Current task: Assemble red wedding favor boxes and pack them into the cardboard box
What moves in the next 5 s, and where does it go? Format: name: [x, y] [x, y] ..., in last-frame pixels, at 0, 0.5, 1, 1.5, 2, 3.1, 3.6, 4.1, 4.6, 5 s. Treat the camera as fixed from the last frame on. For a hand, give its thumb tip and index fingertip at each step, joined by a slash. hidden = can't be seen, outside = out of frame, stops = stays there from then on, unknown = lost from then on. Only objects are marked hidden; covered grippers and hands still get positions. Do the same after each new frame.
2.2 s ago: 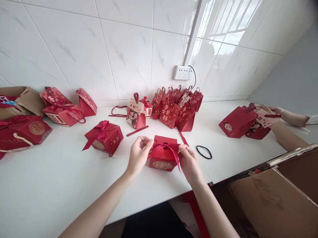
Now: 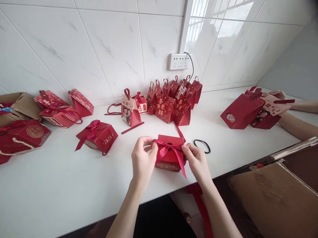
left hand: [154, 143]/[153, 141] [159, 145]/[157, 143] [158, 142]/[155, 142] [157, 141]/[159, 140] [163, 146]/[158, 153] [161, 140]/[160, 144] [159, 142]/[156, 145] [164, 148]/[159, 152] [172, 150]/[167, 137] [171, 150]/[166, 139]
right hand: [182, 144]/[186, 157] [182, 145]/[187, 158] [183, 145]/[188, 159] [183, 145]/[187, 159] [183, 145]/[187, 157] [182, 145]/[189, 159] [181, 149]/[186, 163] [159, 164]/[155, 157] [160, 165]/[154, 165] [161, 170]/[154, 169]

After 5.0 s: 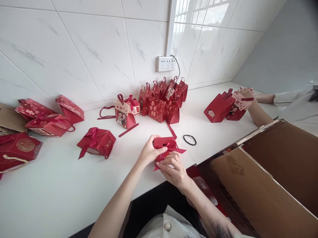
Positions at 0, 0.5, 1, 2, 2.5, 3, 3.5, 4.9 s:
left hand: [167, 147]/[161, 138] [168, 148]/[162, 139] [165, 147]/[161, 139] [166, 146]/[160, 137] [158, 142]/[155, 145] [157, 145]/[152, 146] [153, 146]/[149, 150] [162, 144]/[158, 139]
right hand: [161, 164]/[155, 164] [187, 148]/[185, 150] [182, 155]/[187, 167] [170, 138]/[179, 148] [174, 141]/[181, 151] [171, 141]/[177, 149] [174, 141]/[178, 150] [166, 158]/[161, 157]

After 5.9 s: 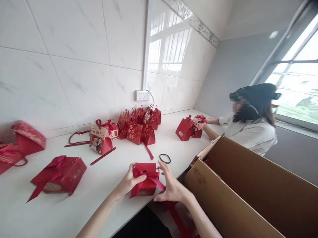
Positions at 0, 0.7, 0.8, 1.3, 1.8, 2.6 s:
red hexagonal favor box with ribbon bow: [146, 179] [187, 145] [193, 144] [206, 149] [213, 162] [250, 181]
left hand: [148, 172]/[141, 166] [183, 155]/[178, 134] [187, 151]/[180, 129] [192, 136]/[189, 139] [199, 156]/[192, 147] [211, 179]/[216, 173]
right hand: [155, 199]/[159, 159] [189, 158]/[202, 139] [196, 156]/[210, 137] [208, 162]/[224, 142] [216, 176]/[226, 151] [257, 191]/[259, 177]

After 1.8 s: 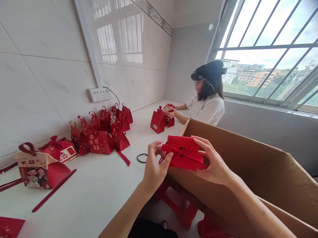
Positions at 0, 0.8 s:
red hexagonal favor box with ribbon bow: [184, 153] [216, 152]
left hand: [170, 153]/[163, 144] [188, 166]/[191, 158]
right hand: [190, 165]/[192, 140] [221, 159]/[220, 146]

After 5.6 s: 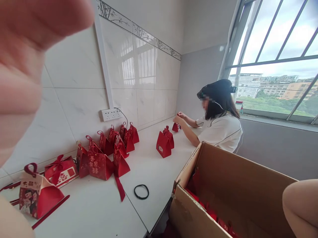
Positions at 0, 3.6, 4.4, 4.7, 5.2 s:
red hexagonal favor box with bow and cord handle: hidden outside [90, 180] [110, 183] [109, 214]

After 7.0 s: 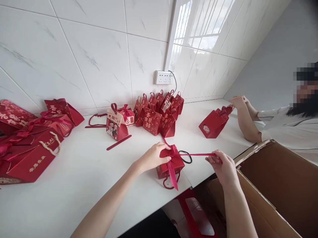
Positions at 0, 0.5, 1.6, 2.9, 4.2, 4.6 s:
red hexagonal favor box with bow and cord handle: [170, 163] [169, 163] [170, 164] [174, 169] [164, 158] [155, 164]
left hand: [171, 157]/[173, 151] [165, 149]/[163, 155] [169, 160]/[163, 159] [182, 161]/[183, 160] [156, 129]/[154, 127] [156, 122]/[150, 127]
right hand: [214, 150]/[220, 161] [204, 143]/[206, 153] [175, 149]/[174, 151] [178, 122]/[174, 128] [165, 168]/[154, 165] [179, 145]/[175, 147]

